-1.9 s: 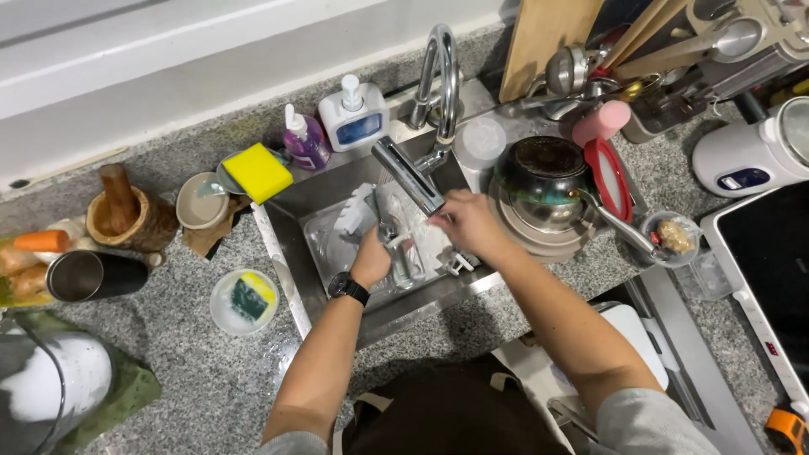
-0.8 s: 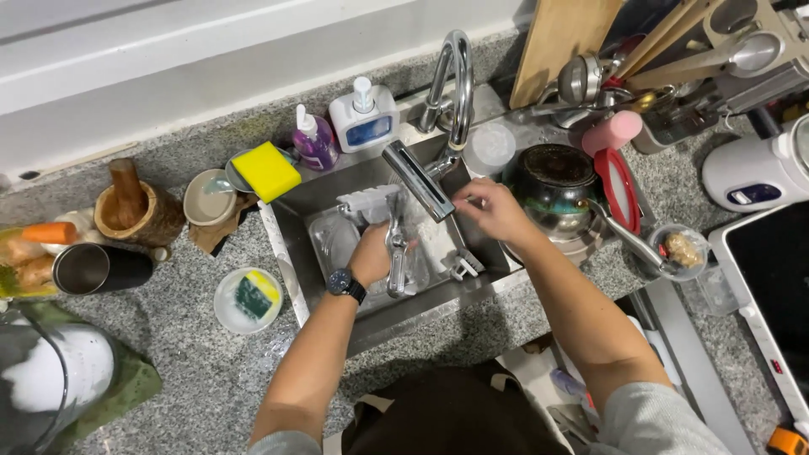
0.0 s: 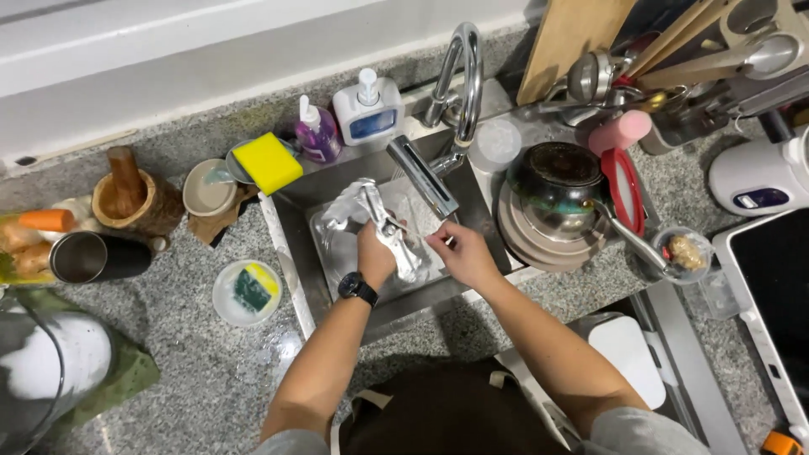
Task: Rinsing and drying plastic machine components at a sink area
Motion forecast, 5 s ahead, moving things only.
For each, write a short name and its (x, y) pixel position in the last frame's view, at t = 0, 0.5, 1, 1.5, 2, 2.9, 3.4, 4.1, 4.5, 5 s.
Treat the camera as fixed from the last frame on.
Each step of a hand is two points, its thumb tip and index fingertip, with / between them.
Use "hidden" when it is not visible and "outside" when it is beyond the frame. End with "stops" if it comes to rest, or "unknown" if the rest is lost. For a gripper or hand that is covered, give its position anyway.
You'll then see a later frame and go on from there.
metal mixing paddle with white plastic blades: (383, 227) (391, 227) (393, 255) (395, 253) (377, 244) (370, 254) (352, 236) (364, 247) stops
white toothbrush with dark bristles: (430, 238) (420, 241) (435, 226) (429, 228) (424, 231) hidden hidden hidden (434, 219) hidden
left hand: (405, 224)/(399, 225) (406, 226)/(403, 228) (426, 260)/(407, 262) (414, 267)/(395, 269) (391, 254)/(388, 260) (390, 259)/(389, 265) (371, 250)/(370, 255) (383, 265)/(379, 270) (383, 271)/(377, 277) (383, 265)/(377, 270)
right hand: (431, 242)/(434, 245) (436, 239)/(441, 239) (444, 218)/(449, 217) (450, 213)/(458, 210) (441, 224)/(453, 221) (452, 221)/(458, 215) (443, 223)/(452, 219) (439, 211)/(441, 198) (441, 225)/(448, 227) (444, 215)/(445, 206)

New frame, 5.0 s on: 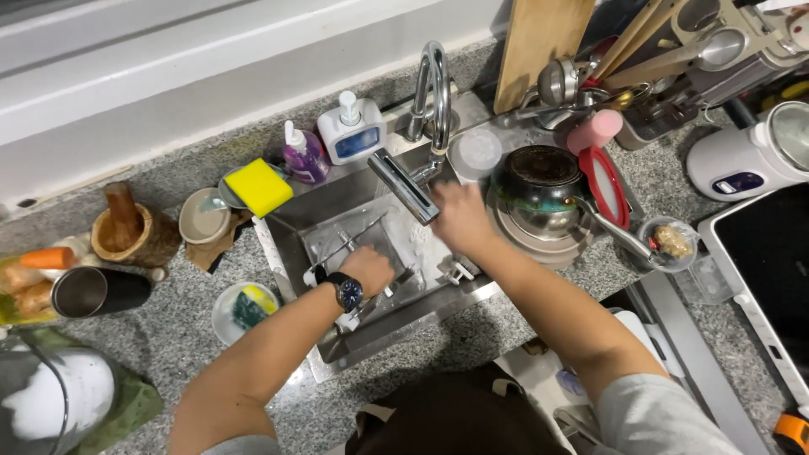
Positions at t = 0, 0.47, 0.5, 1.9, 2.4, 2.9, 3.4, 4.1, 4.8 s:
metal mixing paddle with white plastic blades: (364, 263) (359, 259) (358, 260) (372, 254) (367, 237) (387, 248) (371, 243) (385, 239) (370, 234)
white toothbrush with dark bristles: hidden hidden hidden hidden (445, 229) (449, 244) (440, 243) (429, 242) (431, 261)
left hand: (380, 279)/(374, 283) (380, 277)/(374, 280) (380, 278)/(374, 281) (368, 216)/(371, 230) (365, 197)/(370, 216) (374, 237)/(378, 244) (365, 239)/(372, 241) (386, 225)/(399, 220) (370, 222)/(383, 216)
right hand: (434, 224)/(435, 216) (435, 212)/(433, 196) (436, 214)/(435, 202) (430, 214)/(430, 208) (445, 231)/(444, 230) (455, 245)/(457, 243) (438, 224)/(440, 224) (433, 244)/(435, 244) (442, 258)/(445, 258)

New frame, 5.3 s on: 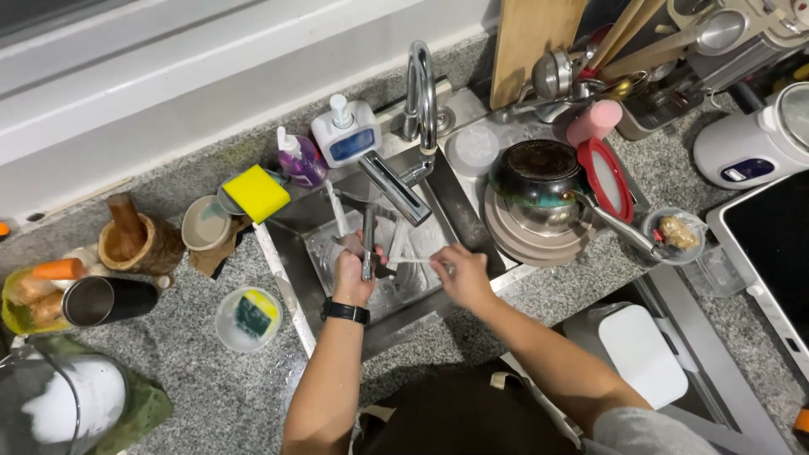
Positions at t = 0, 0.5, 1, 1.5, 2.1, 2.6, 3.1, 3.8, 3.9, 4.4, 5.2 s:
metal mixing paddle with white plastic blades: (367, 240) (376, 242) (356, 272) (360, 286) (362, 309) (450, 339) outside outside outside outside hidden
white toothbrush with dark bristles: (417, 260) (450, 259) (402, 235) (433, 259) (448, 276) (520, 327) outside outside outside outside (424, 246)
left hand: (359, 232)/(370, 231) (375, 238)/(379, 238) (357, 289)/(349, 268) (359, 288)/(356, 263) (357, 300)/(360, 295) (418, 313)/(418, 319) outside outside outside (466, 333)/(471, 322) (357, 231)/(339, 212)
right hand: (431, 260)/(434, 261) (456, 262)/(451, 255) (416, 250)/(413, 243) (451, 272)/(447, 261) (464, 290)/(461, 285) (526, 340)/(532, 325) outside outside outside outside (425, 256)/(413, 246)

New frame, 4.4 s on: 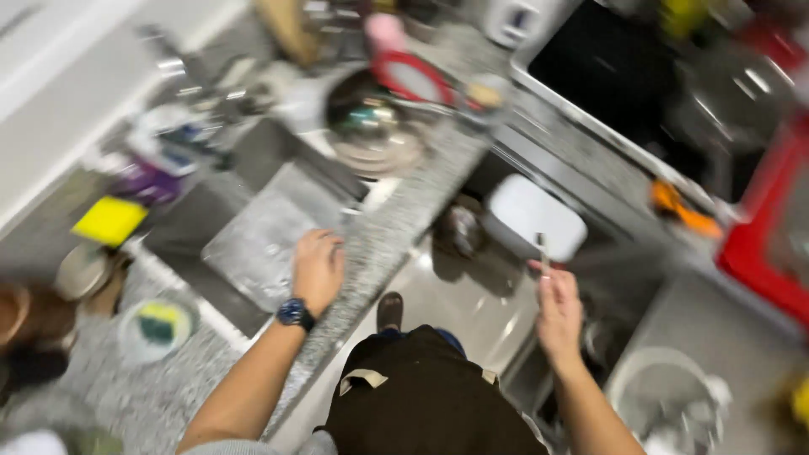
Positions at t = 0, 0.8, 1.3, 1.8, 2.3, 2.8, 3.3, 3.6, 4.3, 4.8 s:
white toothbrush with dark bristles: (545, 262) (265, 197) (249, 203) (267, 226) (228, 202) (217, 192) (230, 181) (219, 182) (235, 187) (214, 204)
chrome swivel faucet head: (202, 145) (202, 145) (202, 145) (202, 145) (202, 145) (208, 156) (206, 155) (200, 155) (216, 160) (204, 156)
left hand: (343, 254)/(343, 244) (246, 227)/(225, 219) (246, 206)/(259, 203) (255, 215)/(260, 209) (227, 213)/(241, 206) (211, 200)/(221, 196) (222, 188)/(232, 193) (204, 190)/(217, 194) (229, 193)/(241, 196) (219, 210)/(231, 211)
right hand: (545, 280)/(534, 265) (267, 204)/(258, 202) (269, 207)/(266, 208) (252, 186)/(240, 188) (182, 132)/(182, 148) (228, 149)/(236, 157) (229, 153)/(233, 160) (220, 154)/(225, 159) (231, 156)/(234, 159) (238, 181)/(239, 185)

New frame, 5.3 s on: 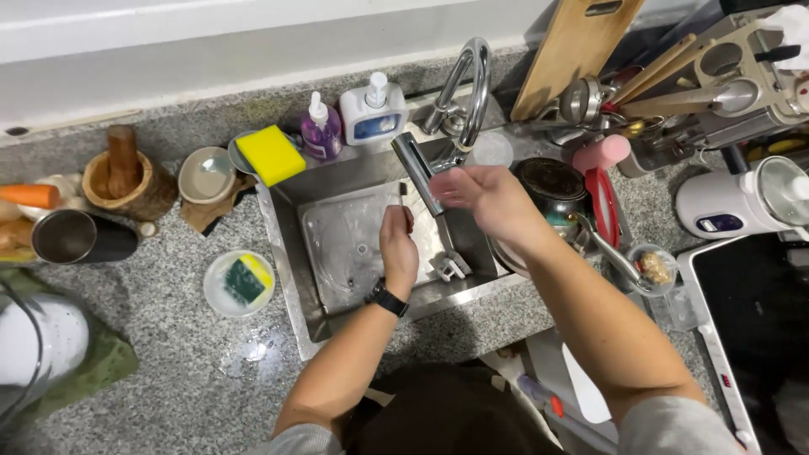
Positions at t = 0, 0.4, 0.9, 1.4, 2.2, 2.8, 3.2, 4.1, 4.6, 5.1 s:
white toothbrush with dark bristles: (403, 205) (418, 218) (410, 209) (403, 199) (406, 197) (407, 194) (405, 190) (413, 213) (411, 217) (410, 206)
left hand: (394, 205)/(408, 225) (406, 215)/(411, 229) (399, 202)/(404, 210) (397, 207)/(402, 213) (397, 207)/(403, 215) (396, 201)/(404, 211) (402, 203)/(407, 210) (411, 220)/(423, 240) (396, 210)/(411, 226) (404, 210)/(417, 232)
right hand: (450, 170)/(432, 182) (447, 189)/(443, 184) (443, 187)/(434, 189) (440, 176)/(416, 180) (419, 181)/(424, 188) (421, 154)/(403, 170) (412, 166)/(396, 168) (422, 165)/(397, 163) (428, 184)/(420, 184) (467, 176)/(445, 178)

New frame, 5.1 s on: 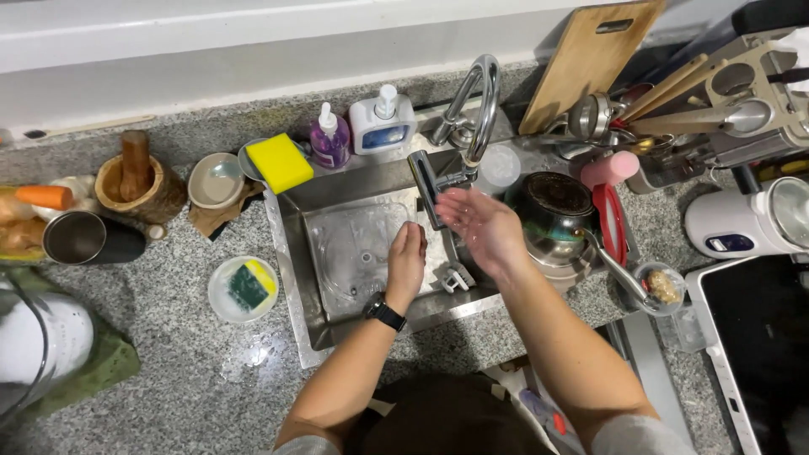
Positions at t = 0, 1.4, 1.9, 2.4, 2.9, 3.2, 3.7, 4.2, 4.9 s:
white toothbrush with dark bristles: (416, 217) (426, 233) (426, 239) (425, 235) (427, 230) (428, 231) (425, 239) (409, 242) (428, 271)
chrome swivel faucet head: (429, 190) (424, 185) (425, 183) (421, 183) (419, 181) (420, 181) (416, 181) (414, 180) (433, 181)
left hand: (410, 221)/(422, 243) (421, 242)/(421, 247) (420, 243)/(418, 247) (419, 241)/(417, 245) (419, 240)/(418, 245) (420, 239)/(419, 244) (421, 249)/(426, 258) (412, 251)/(421, 261) (429, 243)/(440, 249)
right hand: (473, 189)/(451, 191) (437, 200)/(432, 208) (448, 185)/(426, 201) (441, 190)/(408, 193) (438, 190)/(407, 196) (439, 190)/(407, 196) (436, 188)/(404, 193) (433, 188)/(404, 192) (452, 195)/(436, 205)

